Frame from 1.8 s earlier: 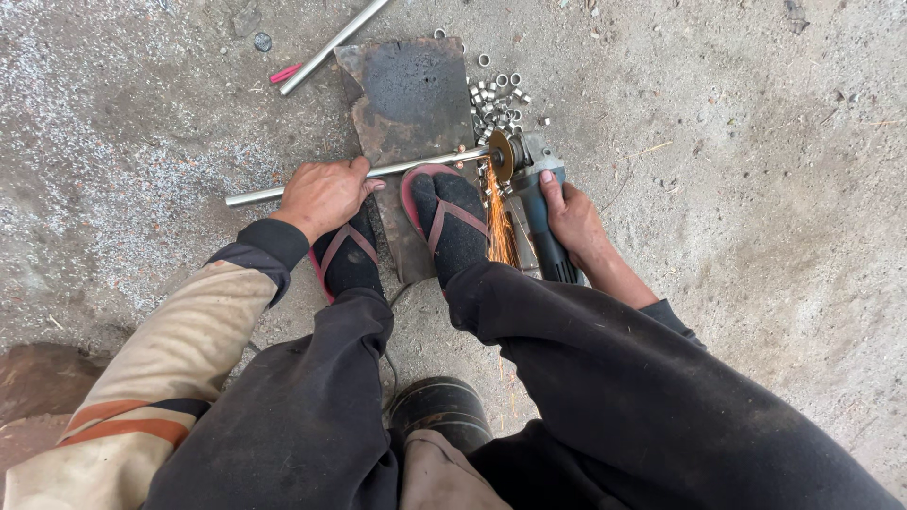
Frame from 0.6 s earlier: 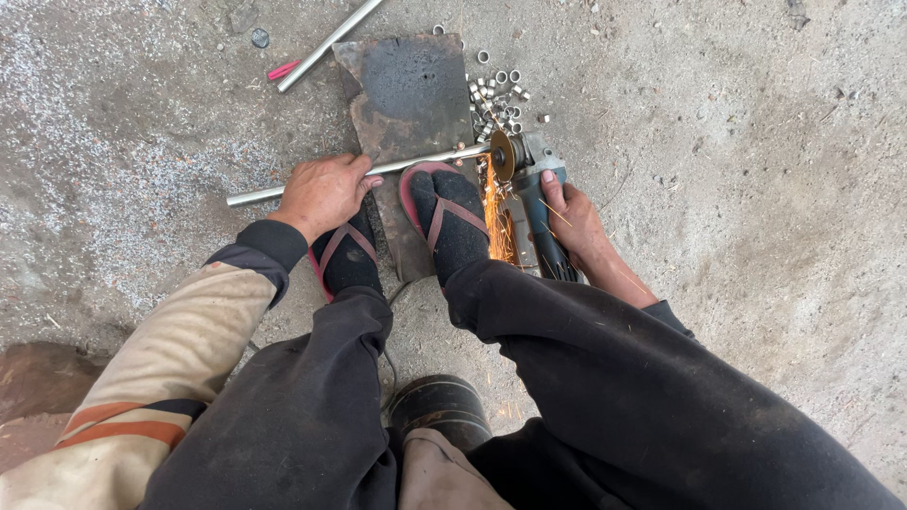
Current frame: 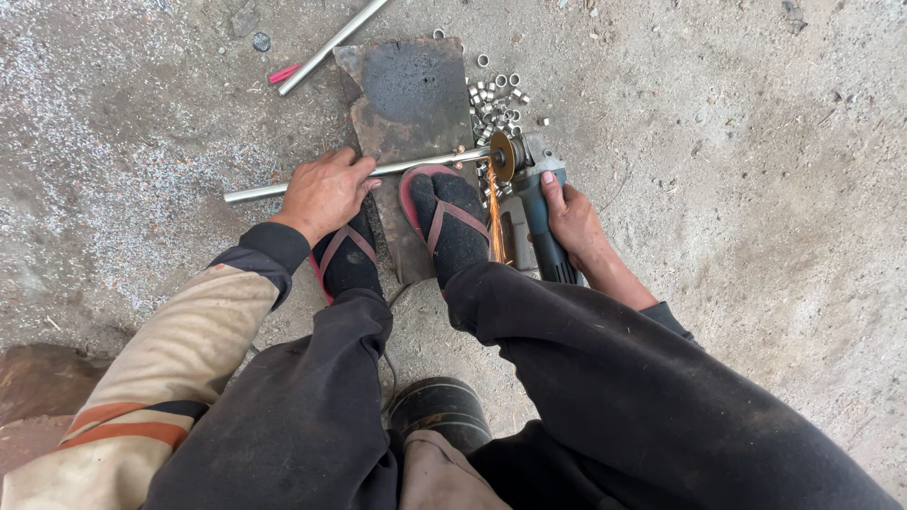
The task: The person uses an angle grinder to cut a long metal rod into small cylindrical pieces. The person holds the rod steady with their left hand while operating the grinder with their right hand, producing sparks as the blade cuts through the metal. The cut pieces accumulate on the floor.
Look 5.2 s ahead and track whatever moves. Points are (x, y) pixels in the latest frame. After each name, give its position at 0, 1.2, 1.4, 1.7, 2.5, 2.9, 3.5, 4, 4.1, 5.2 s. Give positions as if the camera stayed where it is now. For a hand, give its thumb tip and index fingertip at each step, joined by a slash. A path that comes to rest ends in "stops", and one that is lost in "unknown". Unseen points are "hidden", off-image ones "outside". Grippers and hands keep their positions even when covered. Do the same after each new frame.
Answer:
left hand: (378, 185)/(366, 173) (379, 182)/(361, 174) (380, 185)/(363, 172) (380, 185)/(361, 170) (380, 186)/(362, 175) (378, 186)/(364, 173) (377, 189)/(363, 174) (375, 183)/(349, 182) stops

